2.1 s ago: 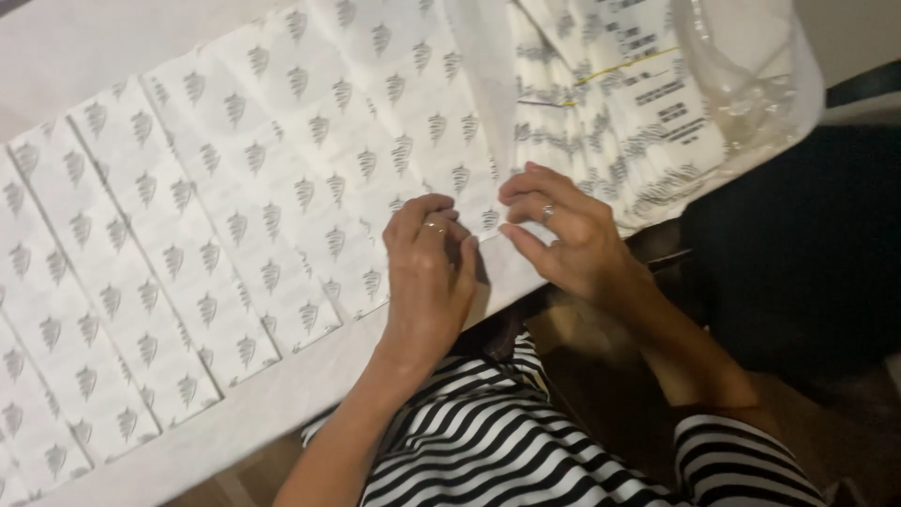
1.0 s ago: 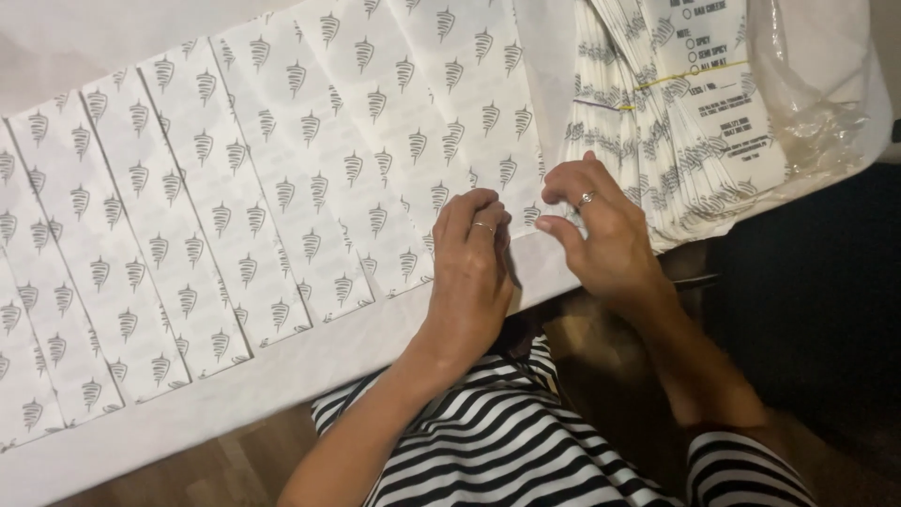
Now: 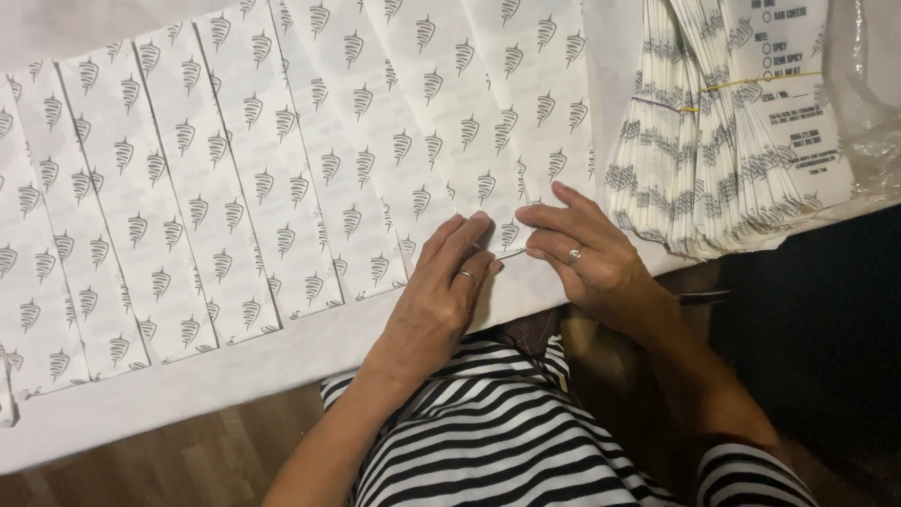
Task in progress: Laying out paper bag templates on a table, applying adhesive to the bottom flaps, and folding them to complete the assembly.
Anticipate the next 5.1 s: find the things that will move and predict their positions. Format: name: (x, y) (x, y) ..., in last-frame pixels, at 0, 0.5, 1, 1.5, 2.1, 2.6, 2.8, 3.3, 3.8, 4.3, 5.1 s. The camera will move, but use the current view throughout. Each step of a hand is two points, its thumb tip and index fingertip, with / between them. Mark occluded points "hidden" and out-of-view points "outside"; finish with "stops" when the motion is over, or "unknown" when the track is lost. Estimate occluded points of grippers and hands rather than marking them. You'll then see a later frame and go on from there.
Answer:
left hand: (501, 258)/(486, 256) (495, 245)/(481, 255) (493, 243)/(480, 240) (472, 246)/(481, 241) (420, 279)/(419, 273) (421, 273)/(408, 269) (421, 268)/(406, 264) (418, 265)/(407, 263) (434, 265)/(412, 257) (413, 262)/(411, 254) (358, 303)/(353, 295)
right hand: (523, 247)/(527, 246) (518, 239)/(539, 248) (519, 235)/(525, 227) (512, 235)/(517, 229) (445, 275)/(449, 264) (448, 266)/(453, 265) (451, 263)/(458, 267) (446, 255)/(450, 252) (444, 250)/(436, 252) (418, 258)/(432, 245) (384, 294)/(387, 285)

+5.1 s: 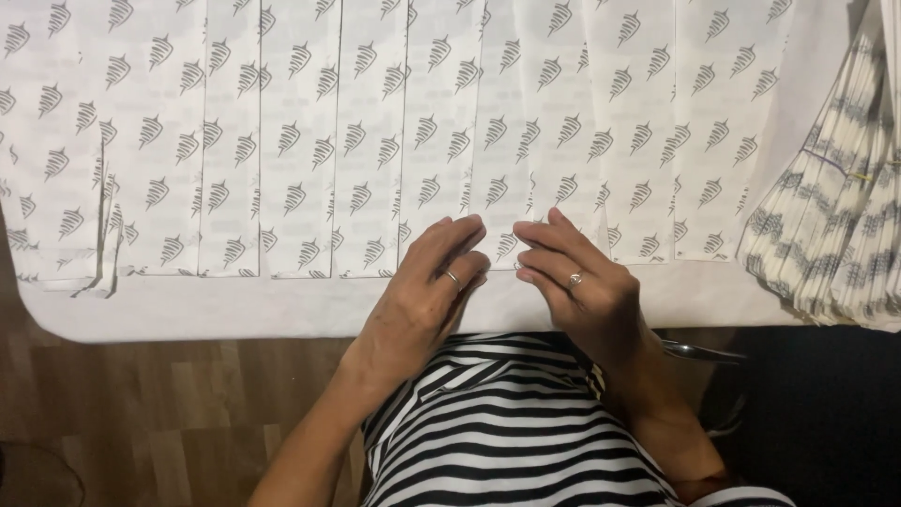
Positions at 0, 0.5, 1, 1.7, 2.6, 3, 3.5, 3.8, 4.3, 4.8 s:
left hand: (485, 268)/(483, 259) (485, 254)/(477, 259) (479, 249)/(474, 251) (472, 246)/(479, 242) (414, 278)/(412, 259) (412, 269)/(408, 256) (414, 264)/(405, 262) (414, 255)/(406, 266) (411, 251)/(399, 257) (407, 246)/(396, 243)
right hand: (513, 266)/(517, 258) (516, 250)/(524, 261) (498, 245)/(519, 236) (512, 243)/(521, 240) (437, 281)/(444, 266) (440, 277)/(446, 262) (448, 264)/(457, 265) (448, 257)/(460, 267) (431, 250)/(449, 238) (448, 253)/(453, 246)

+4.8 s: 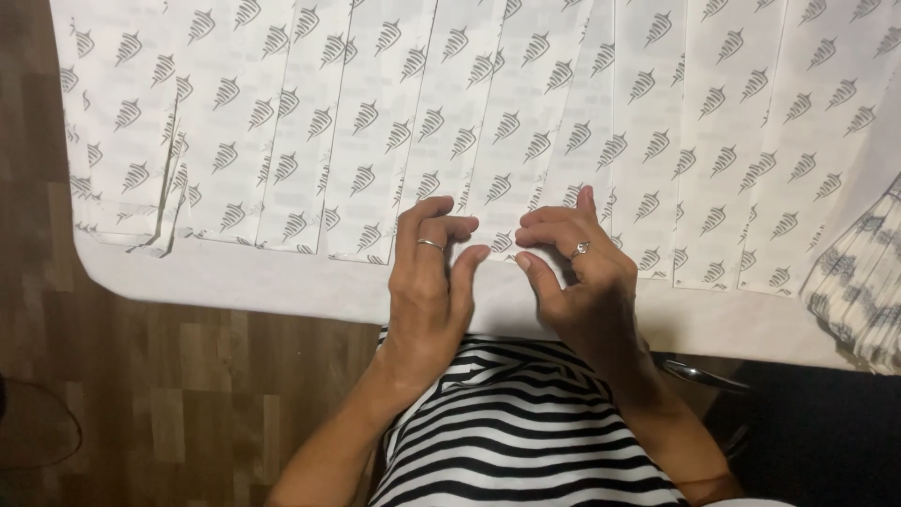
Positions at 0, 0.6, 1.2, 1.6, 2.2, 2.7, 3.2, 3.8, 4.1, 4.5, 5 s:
left hand: (481, 240)/(467, 235) (457, 265)/(449, 245) (410, 268)/(406, 257) (414, 249)/(405, 248) (413, 239)/(403, 248) (401, 238)/(396, 233) (405, 237)/(395, 223) (330, 253)/(321, 239) (339, 254)/(332, 242) (336, 253)/(327, 249) (332, 238)/(330, 242)
right hand: (514, 250)/(521, 244) (523, 245)/(526, 244) (439, 267)/(450, 261) (443, 253)/(459, 258) (445, 248)/(459, 256) (439, 242)/(450, 240) (442, 245)/(450, 241) (396, 254)/(403, 249) (370, 258)/(378, 248) (370, 256)/(375, 254) (375, 242)/(386, 249)

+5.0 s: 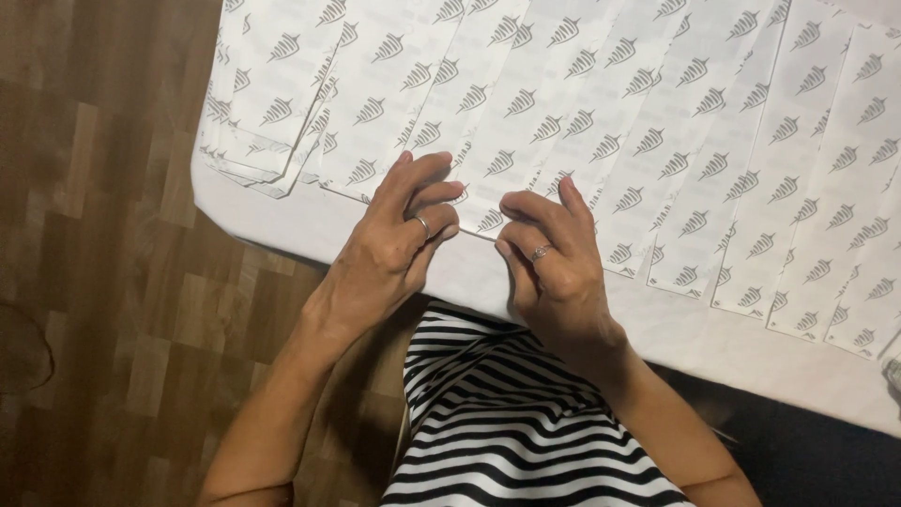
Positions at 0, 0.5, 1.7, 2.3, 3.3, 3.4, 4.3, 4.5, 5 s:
left hand: (458, 223)/(449, 227) (456, 216)/(444, 229) (453, 219)/(455, 202) (389, 220)/(390, 197) (387, 210)/(380, 205) (389, 207)/(376, 204) (376, 192)/(362, 175) (377, 192)/(363, 175) (374, 186)/(356, 159)
right hand: (496, 235)/(502, 244) (495, 231)/(503, 245) (458, 224)/(495, 221) (414, 233)/(422, 212) (414, 224)/(421, 222) (419, 219)/(426, 220) (416, 211)/(427, 211) (407, 203)/(424, 204) (418, 207)/(428, 208)

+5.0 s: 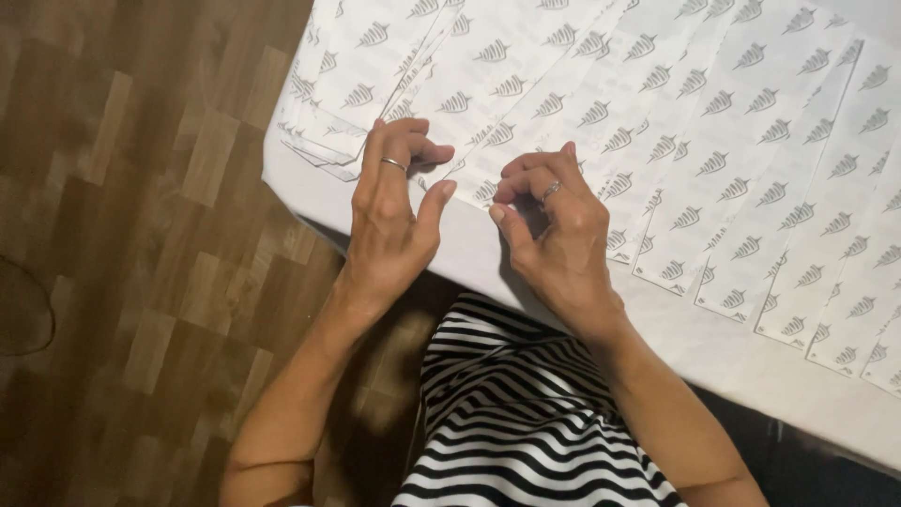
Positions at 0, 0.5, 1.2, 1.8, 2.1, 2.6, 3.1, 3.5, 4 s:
left hand: (448, 177)/(439, 150) (449, 181)/(441, 158) (380, 162)/(395, 122) (395, 162)/(400, 131) (392, 161)/(384, 160) (395, 149)/(383, 164) (396, 144)/(380, 152) (387, 152)/(384, 124) (431, 163)/(392, 131)
right hand: (489, 202)/(500, 204) (491, 205)/(508, 205) (420, 178)/(428, 166) (432, 188)/(434, 182) (432, 182)/(438, 181) (447, 178)/(446, 186) (450, 173)/(451, 186) (424, 159)/(445, 161) (439, 174)/(445, 168)

